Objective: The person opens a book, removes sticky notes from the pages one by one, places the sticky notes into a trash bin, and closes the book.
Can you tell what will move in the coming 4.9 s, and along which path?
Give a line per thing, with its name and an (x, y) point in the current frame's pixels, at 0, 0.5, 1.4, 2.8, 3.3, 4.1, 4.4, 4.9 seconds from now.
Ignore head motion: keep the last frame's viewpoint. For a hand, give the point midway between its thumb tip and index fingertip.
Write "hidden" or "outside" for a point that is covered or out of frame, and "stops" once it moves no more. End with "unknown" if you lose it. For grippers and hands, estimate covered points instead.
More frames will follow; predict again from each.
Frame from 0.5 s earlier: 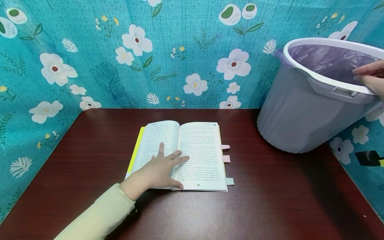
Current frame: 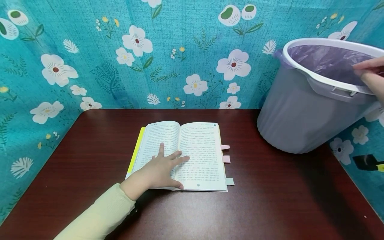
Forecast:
pink sticky note strip: (225, 147) (225, 147) (225, 147) (218, 144) (214, 145) (223, 145) stops

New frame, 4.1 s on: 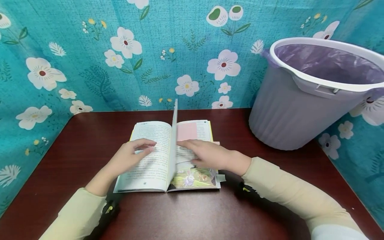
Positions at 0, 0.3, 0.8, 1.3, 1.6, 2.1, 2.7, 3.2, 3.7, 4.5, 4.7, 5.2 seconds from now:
left hand: (156, 146) (147, 132) (142, 140) (143, 147) (146, 150) (167, 157) (181, 166) (184, 168) stops
right hand: (186, 154) (174, 166) (179, 169) (193, 150) (194, 145) (195, 140) (195, 141) (196, 142) (199, 141) (204, 141) (204, 139) (205, 136)

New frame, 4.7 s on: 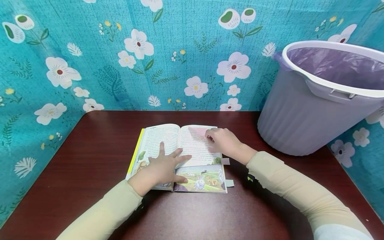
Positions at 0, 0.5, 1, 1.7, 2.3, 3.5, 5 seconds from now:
pink square sticky note: (199, 133) (201, 132) (205, 129) (214, 129) (213, 130) (226, 117) (257, 94)
right hand: (211, 140) (213, 138) (218, 136) (230, 131) (229, 132) (243, 120) (282, 97)

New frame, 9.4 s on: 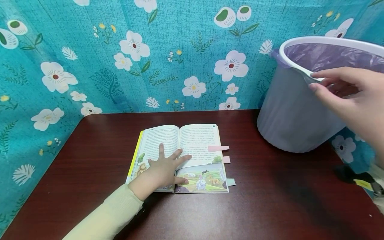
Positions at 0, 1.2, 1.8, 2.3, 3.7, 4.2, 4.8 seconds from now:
pink sticky note strip: (218, 148) (218, 148) (218, 148) (218, 148) (221, 151) (223, 151) (234, 144)
right hand: (318, 79) (243, 99) (227, 135) (225, 148) (230, 153) (233, 151) (246, 141)

